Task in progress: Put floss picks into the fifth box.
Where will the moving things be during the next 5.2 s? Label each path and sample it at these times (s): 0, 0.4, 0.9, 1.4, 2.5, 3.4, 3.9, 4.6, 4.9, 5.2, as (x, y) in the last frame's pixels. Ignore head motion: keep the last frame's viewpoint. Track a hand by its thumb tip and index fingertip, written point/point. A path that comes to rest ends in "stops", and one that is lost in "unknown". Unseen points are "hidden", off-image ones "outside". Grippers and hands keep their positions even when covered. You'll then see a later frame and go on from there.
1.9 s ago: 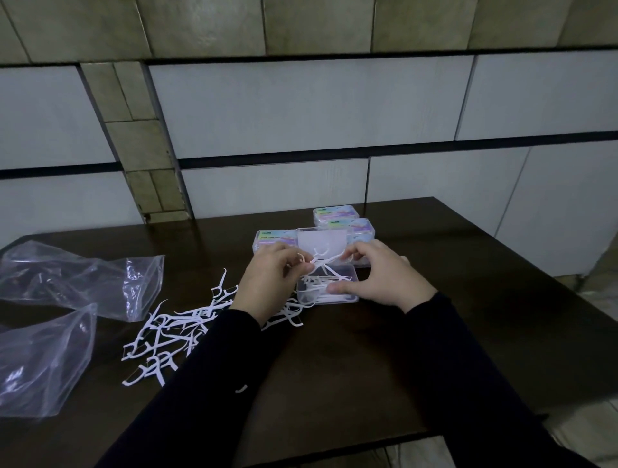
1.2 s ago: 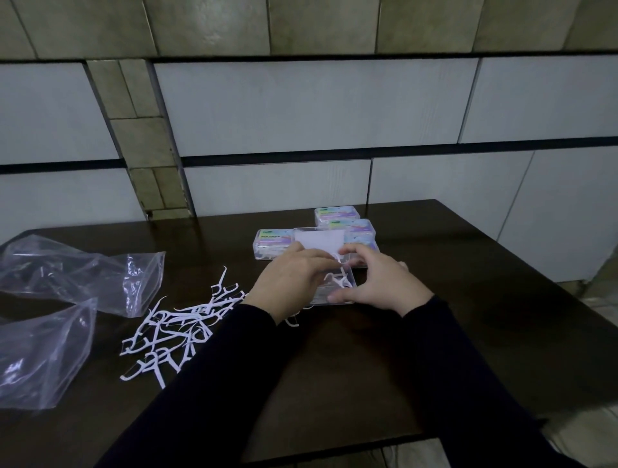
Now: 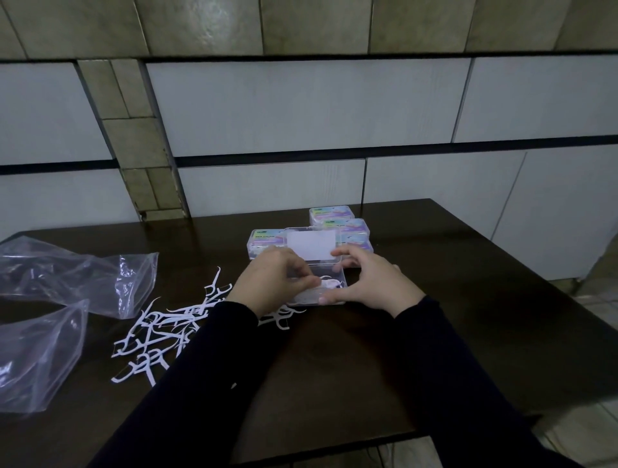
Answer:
bunch of white floss picks: hidden hidden hidden (260, 308) (233, 309) (240, 269) (303, 247) (323, 259) (324, 262) (320, 272)
left hand: (321, 279)/(315, 279) (314, 278)/(318, 281) (299, 270)/(311, 273) (250, 282)/(257, 280) (210, 340)/(220, 317) (225, 296)/(230, 293) (266, 257)/(266, 260) (315, 262)/(315, 260) (323, 276)/(317, 271) (299, 270)/(296, 271)
right hand: (316, 292)/(330, 248) (316, 291)/(330, 248) (315, 292)/(329, 245) (263, 307)/(266, 276) (247, 303)/(247, 294) (239, 261)/(238, 255) (298, 234)/(292, 236) (321, 245)/(321, 245) (318, 246)/(317, 241) (316, 254)/(307, 240)

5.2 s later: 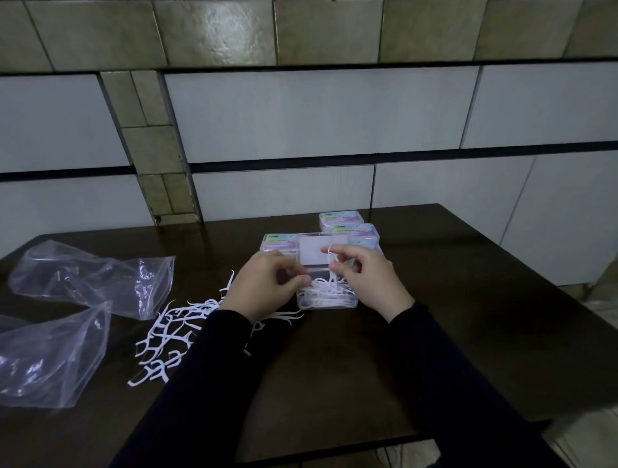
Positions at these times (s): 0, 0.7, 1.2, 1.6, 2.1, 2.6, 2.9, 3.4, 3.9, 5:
bunch of white floss picks: (332, 276) (312, 283) (307, 286) (308, 287) (311, 286) (323, 286) (330, 286) (330, 286) (330, 286) hidden
bunch of white floss picks: hidden hidden hidden hidden hidden hidden (216, 314) (216, 314) (212, 325) (233, 315)
left hand: (311, 275)/(309, 275) (321, 304)/(304, 264) (320, 305)/(305, 266) (320, 306)/(303, 265) (320, 303)/(303, 263) (295, 304)/(285, 274) (197, 297)/(204, 292) (188, 309)/(200, 302) (175, 386)/(185, 308) (207, 322)/(211, 310)
right hand: (328, 259)/(319, 246) (317, 277)/(317, 263) (305, 279)/(295, 275) (304, 282)/(305, 280) (314, 276)/(312, 275) (281, 273)/(279, 266) (237, 292)/(230, 278) (245, 291)/(215, 282) (216, 353)/(229, 292) (247, 310)/(248, 295)

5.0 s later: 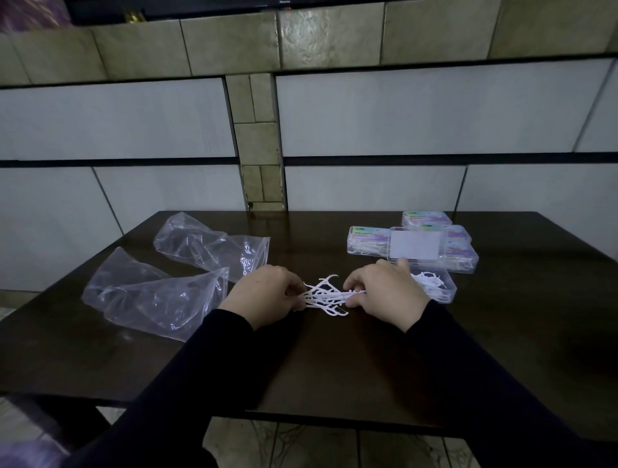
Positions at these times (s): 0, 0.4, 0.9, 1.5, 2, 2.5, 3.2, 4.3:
bunch of white floss picks: (325, 295) (332, 290) (351, 263) (396, 250) (415, 261) (426, 270) (431, 279) hidden
left hand: (305, 297)/(306, 287) (312, 283)/(313, 280) (317, 264)/(317, 266) (366, 237)/(364, 238) (411, 248)/(408, 249) (411, 260)/(412, 252) (416, 269)/(420, 265) (446, 282)/(447, 283)
right hand: (341, 291)/(340, 279) (347, 280)/(351, 275) (377, 263)/(378, 257) (421, 256)/(419, 256) (415, 270)/(418, 259) (429, 277)/(438, 252) (425, 289)/(433, 253) (428, 291)/(432, 256)

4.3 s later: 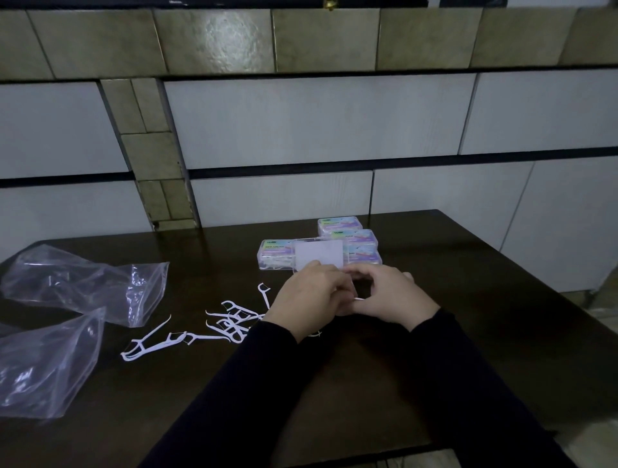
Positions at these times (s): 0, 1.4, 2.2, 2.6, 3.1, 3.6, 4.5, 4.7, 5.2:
bunch of white floss picks: hidden hidden hidden hidden (236, 324) (223, 323) (246, 321) (246, 320) (255, 282)
left hand: (349, 290)/(352, 292) (317, 273)/(323, 273) (322, 280)/(324, 276) (304, 271)/(305, 275) (190, 325)/(171, 303) (189, 325)/(189, 323) (233, 325)/(236, 316) (229, 321)/(232, 313) (232, 287)/(235, 285)
right hand: (333, 303)/(338, 264) (330, 306)/(340, 262) (331, 305)/(340, 263) (306, 292)/(313, 248) (252, 309)/(257, 281) (233, 317)/(243, 293) (248, 314)/(251, 305) (253, 310)/(258, 307) (282, 281)/(284, 278)

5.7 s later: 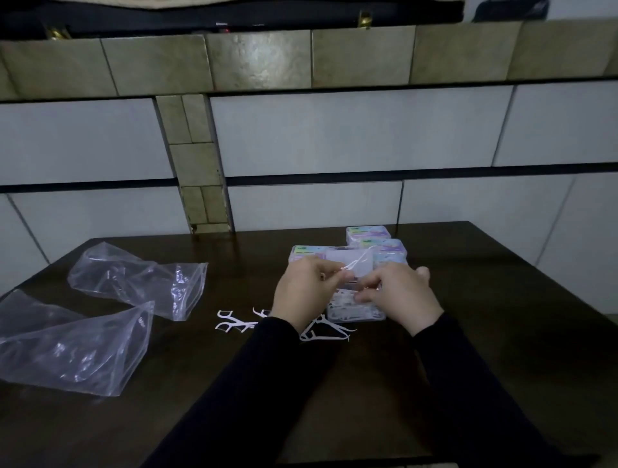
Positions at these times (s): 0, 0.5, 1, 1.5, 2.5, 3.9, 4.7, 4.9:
bunch of white floss picks: (353, 267) (365, 281) (369, 292) (366, 293) (360, 295) (360, 295) hidden hidden
left hand: (352, 270)/(348, 268) (352, 278)/(348, 277) (359, 279)/(361, 275) (386, 286)/(393, 274) (343, 287)/(337, 288) (348, 287)/(349, 283) (339, 272)/(337, 275) (299, 281)/(307, 275)
right hand: (351, 287)/(352, 286) (357, 290)/(379, 280) (359, 309)/(375, 275) (364, 309)/(371, 281) (359, 309)/(375, 280) (357, 310)/(373, 280) (334, 302)/(343, 270) (331, 312)/(325, 293)

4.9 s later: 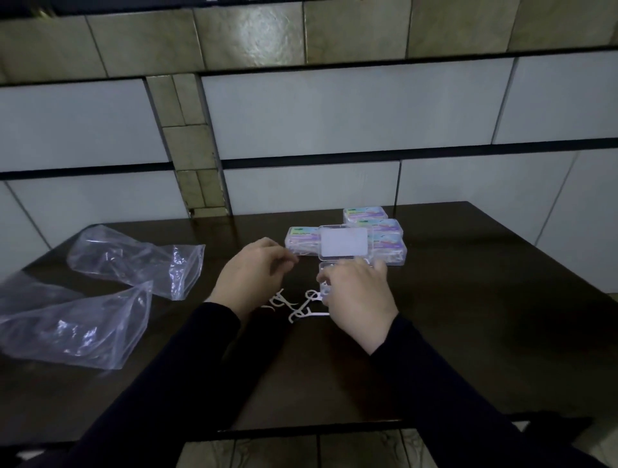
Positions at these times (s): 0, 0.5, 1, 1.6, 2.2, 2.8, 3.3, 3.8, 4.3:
bunch of white floss picks: (299, 305) (277, 300) (276, 307) (278, 301) (318, 234) (351, 250) (361, 254) (349, 271) (356, 271)
left hand: (291, 260)/(299, 255) (248, 303)/(258, 283) (254, 304)/(269, 294) (263, 289)/(268, 289) (297, 235)/(300, 232) (346, 241)/(348, 241) (353, 259)/(356, 256) (334, 262)/(342, 253) (347, 270)/(346, 256)
right hand: (322, 289)/(317, 271) (308, 304)/(314, 296) (291, 300)/(273, 290) (289, 298)/(291, 291) (337, 241)/(337, 243) (354, 242)/(358, 247) (351, 284)/(361, 250) (356, 276)/(360, 246) (354, 289)/(362, 243)

